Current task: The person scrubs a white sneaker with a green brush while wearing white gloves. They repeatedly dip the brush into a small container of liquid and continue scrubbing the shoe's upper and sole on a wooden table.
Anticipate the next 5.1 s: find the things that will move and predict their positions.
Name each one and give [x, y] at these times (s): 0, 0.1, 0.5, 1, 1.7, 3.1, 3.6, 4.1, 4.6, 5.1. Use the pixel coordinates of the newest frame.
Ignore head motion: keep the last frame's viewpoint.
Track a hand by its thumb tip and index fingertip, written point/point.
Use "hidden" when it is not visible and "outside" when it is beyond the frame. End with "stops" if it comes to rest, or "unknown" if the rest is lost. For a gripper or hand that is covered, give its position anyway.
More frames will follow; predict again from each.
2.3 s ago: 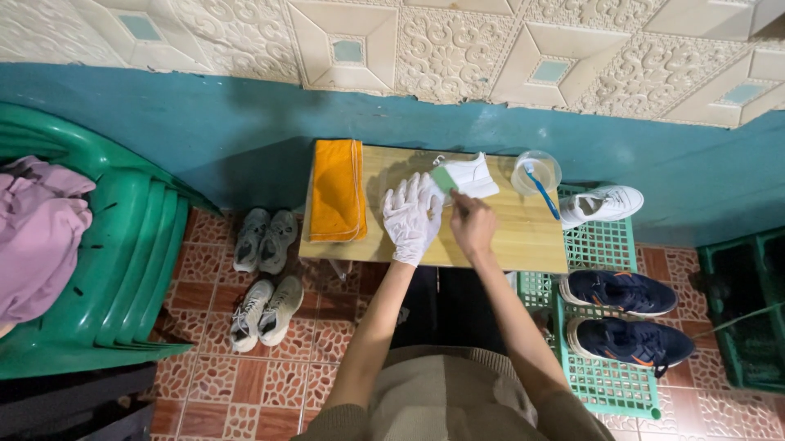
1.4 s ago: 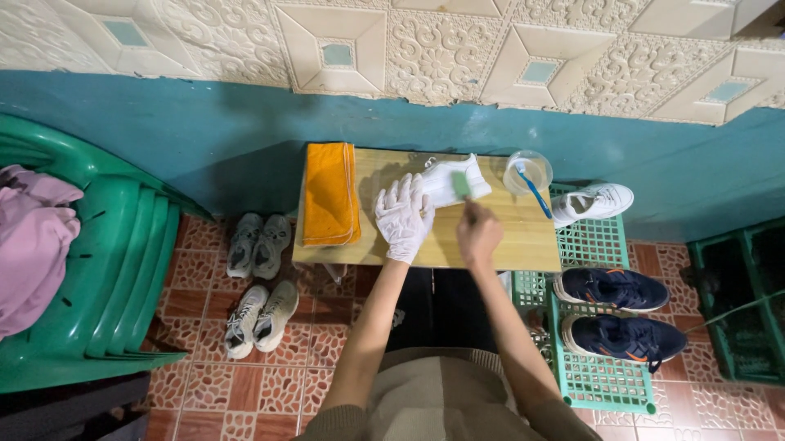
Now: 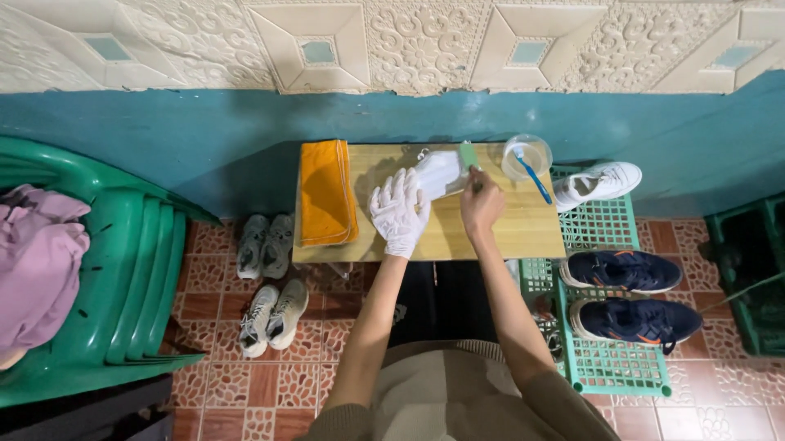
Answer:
white sneaker: [426, 181] [425, 179] [426, 177] [408, 180] [412, 175] [424, 186] [426, 187] [425, 183] [427, 180] [427, 175]
green scrub brush: [470, 162] [472, 159] [476, 166] [467, 168] [463, 164] [400, 181] [391, 188] [386, 187] [385, 185] [377, 186]
left hand: [420, 192]/[413, 171] [419, 193]/[413, 171] [417, 190]/[412, 167] [459, 180]/[451, 151] [389, 186]/[373, 167] [416, 194]/[384, 180] [425, 191]/[386, 176] [355, 190]/[367, 178] [413, 183]/[385, 172] [391, 181]/[387, 159]
right hand: [473, 177]/[469, 169] [473, 174]/[471, 166] [479, 182]/[477, 172] [470, 182]/[467, 173] [476, 177]/[470, 168] [414, 178]/[408, 178] [405, 186]/[397, 185] [403, 184]/[396, 184] [398, 186]/[397, 182] [392, 187]/[386, 185]

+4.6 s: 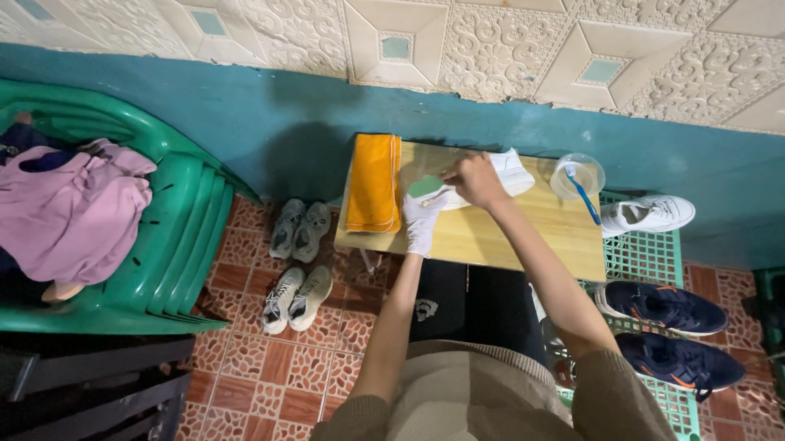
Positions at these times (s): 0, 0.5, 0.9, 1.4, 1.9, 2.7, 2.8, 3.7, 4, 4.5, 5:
green scrub brush: [433, 184] [426, 183] [430, 181] [427, 180] [426, 179] [437, 176] [426, 180] [432, 175] [427, 180] [433, 180] [447, 176]
left hand: [459, 187]/[432, 173] [441, 179]/[437, 159] [408, 181]/[414, 177] [407, 181]/[417, 171] [460, 183]/[425, 168] [405, 178]/[414, 178] [454, 164]/[430, 164] [411, 172]/[419, 171] [418, 171]/[420, 170] [405, 175]/[414, 176] [463, 186]/[442, 172]
right hand: [445, 186]/[445, 182] [440, 186]/[434, 183] [445, 180]/[442, 178] [443, 181]/[441, 178] [443, 179]/[438, 177] [451, 174]/[452, 171] [443, 180]/[440, 177] [451, 172]/[446, 168] [446, 183]/[443, 179] [450, 180]/[445, 178] [467, 177]/[457, 173]

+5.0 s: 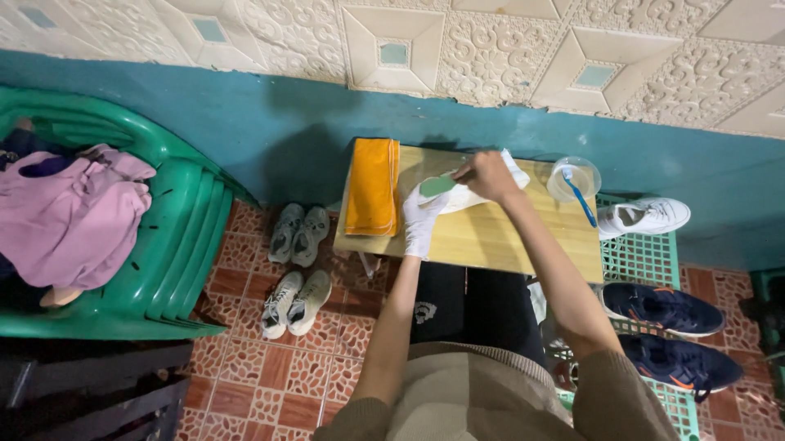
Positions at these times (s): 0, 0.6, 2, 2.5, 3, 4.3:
green scrub brush: [444, 183] [454, 182] [436, 185] [447, 197] [431, 213] [520, 182]
left hand: [459, 192]/[439, 178] [462, 202]/[439, 177] [437, 179]/[430, 171] [464, 203]/[434, 184] [452, 201]/[432, 183] [454, 218]/[436, 191]
right hand: [463, 184]/[454, 180] [470, 181]/[463, 176] [449, 182]/[447, 182] [461, 209]/[458, 202] [446, 228]/[439, 223] [526, 198]/[525, 189]

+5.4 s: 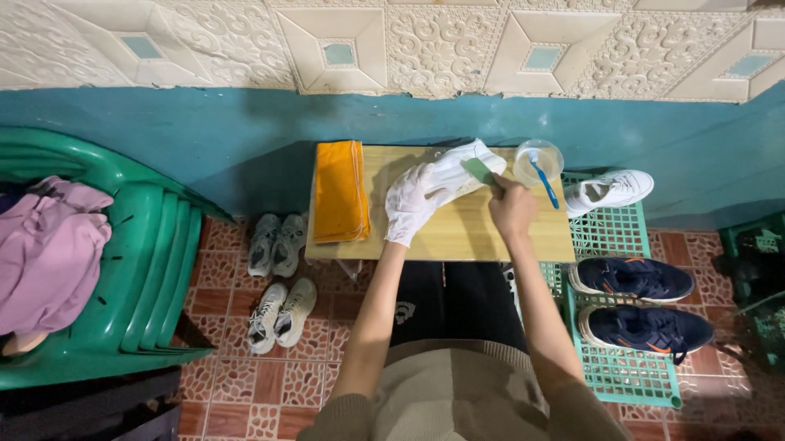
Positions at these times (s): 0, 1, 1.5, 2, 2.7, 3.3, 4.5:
green scrub brush: [483, 175] [488, 161] [542, 158] [544, 160] [545, 160] [498, 168] [467, 160]
right hand: [495, 189]/[491, 178] [492, 174]/[489, 167] [551, 169]/[548, 163] [554, 170]/[550, 165] [551, 170]/[550, 166] [506, 179]/[505, 171] [471, 174]/[470, 167]

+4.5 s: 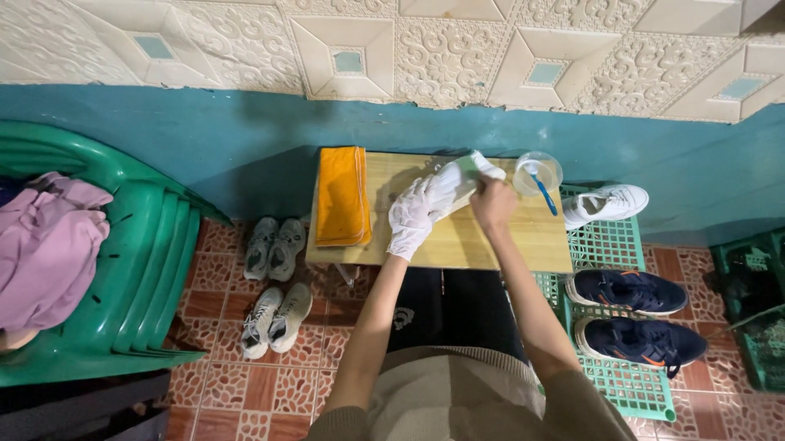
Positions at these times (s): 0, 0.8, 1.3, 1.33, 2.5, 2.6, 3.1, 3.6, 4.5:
green scrub brush: [472, 170] [481, 167] [480, 173] [486, 170] [503, 160] [499, 158] [507, 169] [483, 185] [497, 175]
right hand: [476, 184]/[474, 177] [486, 177]/[484, 174] [485, 186]/[482, 181] [491, 183]/[489, 178] [506, 173]/[505, 172] [502, 170]/[500, 166] [509, 183]/[507, 177] [489, 199]/[487, 191] [498, 190]/[496, 182]

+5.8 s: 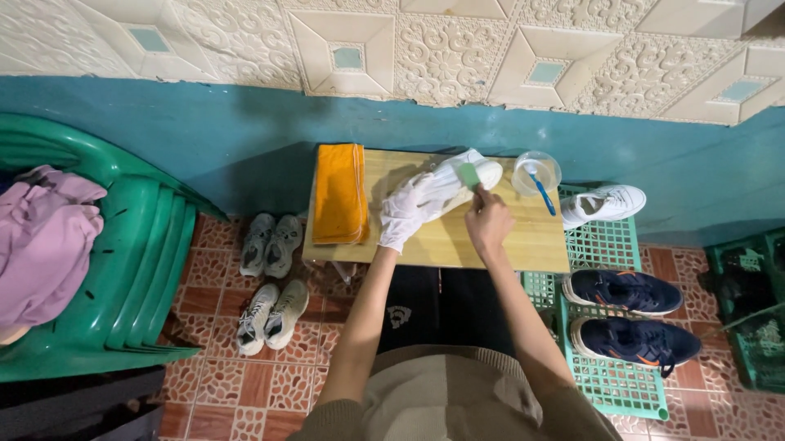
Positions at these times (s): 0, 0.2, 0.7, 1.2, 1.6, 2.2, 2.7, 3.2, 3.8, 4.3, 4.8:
green scrub brush: [472, 181] [475, 179] [473, 182] [481, 176] [553, 171] [546, 175] [526, 168] [498, 174] [506, 167] [496, 169] [497, 167]
left hand: [440, 202]/[436, 171] [439, 190]/[432, 167] [424, 189]/[423, 179] [446, 232]/[422, 175] stops
right hand: [475, 198]/[475, 187] [480, 195]/[481, 183] [478, 197]/[479, 188] [487, 189]/[485, 181] [561, 181]/[558, 177] [553, 185]/[552, 180] [529, 181]/[531, 172] [502, 188]/[504, 182] [512, 180]/[514, 181] [501, 185]/[503, 182] [502, 181]/[503, 180]

